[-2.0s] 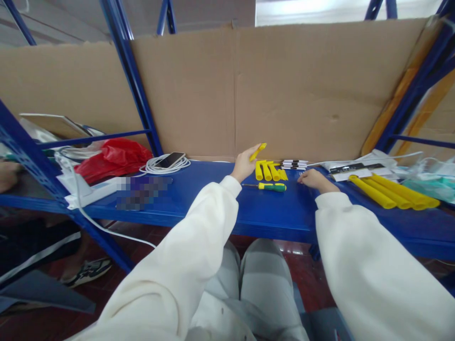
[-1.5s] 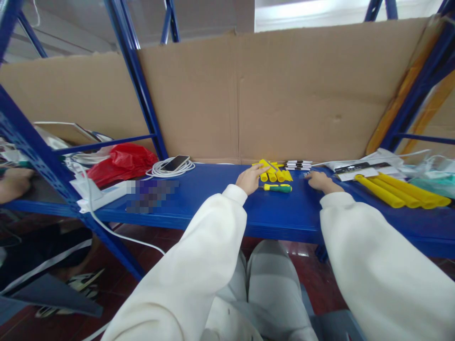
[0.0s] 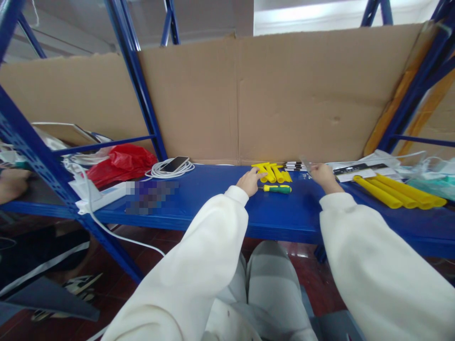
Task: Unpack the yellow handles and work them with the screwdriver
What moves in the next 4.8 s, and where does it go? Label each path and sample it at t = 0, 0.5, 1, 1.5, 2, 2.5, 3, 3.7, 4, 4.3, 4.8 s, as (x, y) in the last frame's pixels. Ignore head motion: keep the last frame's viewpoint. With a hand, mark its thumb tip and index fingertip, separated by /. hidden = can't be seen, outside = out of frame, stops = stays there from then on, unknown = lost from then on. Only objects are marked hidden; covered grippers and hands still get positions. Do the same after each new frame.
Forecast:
yellow T-shaped scraper handle: (269, 171) (269, 171) (269, 171) (269, 171) (269, 171) (269, 171) (269, 171) (268, 170) (266, 170) (270, 170) (282, 167)
left hand: (254, 180)/(267, 175) (255, 182)/(268, 176) (258, 184)/(271, 177) (261, 185)/(276, 177) (259, 185)/(271, 175) (259, 184)/(271, 174) (260, 184)/(272, 175) (257, 179)/(263, 164) (257, 179)/(263, 166) (259, 180)/(265, 167) (269, 184)/(277, 172)

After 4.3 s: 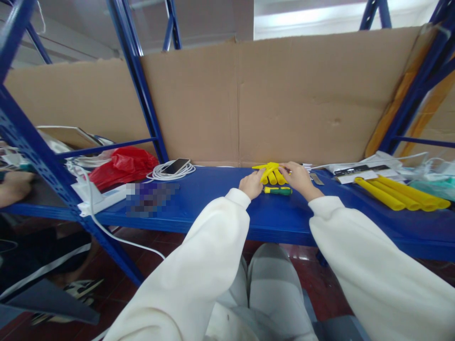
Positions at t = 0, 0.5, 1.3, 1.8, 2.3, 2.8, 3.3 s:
yellow T-shaped scraper handle: (271, 171) (283, 168) (281, 166) (257, 164) (257, 172) stops
left hand: (259, 182)/(265, 169) (270, 186)/(278, 174) (272, 190)/(280, 182) (262, 180)/(263, 171) (260, 182)/(261, 175) (260, 182)/(261, 176) unknown
right hand: (280, 167)/(276, 165) (300, 158)/(297, 157) (289, 159)/(293, 149) (283, 166)/(286, 151) (282, 168)/(283, 153) (282, 173)/(277, 168) (282, 178)/(276, 178)

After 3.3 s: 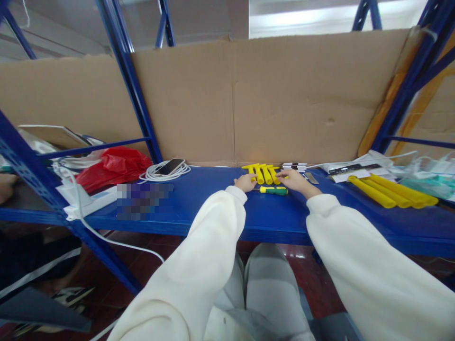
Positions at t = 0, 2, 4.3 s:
yellow T-shaped scraper handle: (373, 192) (373, 192) (265, 174)
black and white packaging card: (347, 172) (339, 175) (254, 159)
right hand: (278, 177)/(272, 177) (335, 184)/(337, 178) (262, 163)/(266, 164)

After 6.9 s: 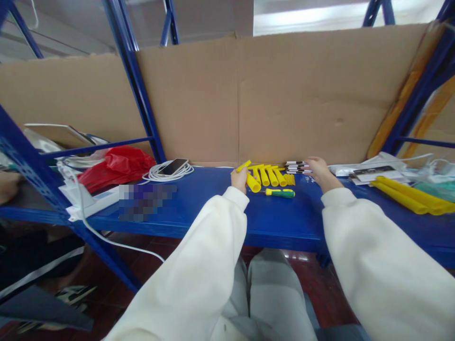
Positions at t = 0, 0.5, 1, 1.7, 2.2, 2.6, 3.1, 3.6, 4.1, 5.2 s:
yellow T-shaped scraper handle: (250, 180) (249, 186) (249, 187) (250, 189) stops
green and yellow screwdriver: (278, 193) (274, 192) (282, 176) stops
left hand: (248, 169)/(246, 164) (253, 173)/(254, 170) (257, 176)/(256, 174) (262, 178)/(259, 176) (260, 178)/(259, 175) (259, 178)/(258, 176) (260, 179)/(258, 177) (259, 181)/(258, 180) stops
right hand: (302, 162)/(303, 157) (271, 194)/(272, 194) (281, 180)/(279, 178) (283, 180)/(280, 177) (282, 180)/(280, 178) (283, 180)/(280, 178) (284, 180)/(281, 177) (285, 181)/(284, 177) (284, 178)/(287, 173) (289, 183)/(287, 176)

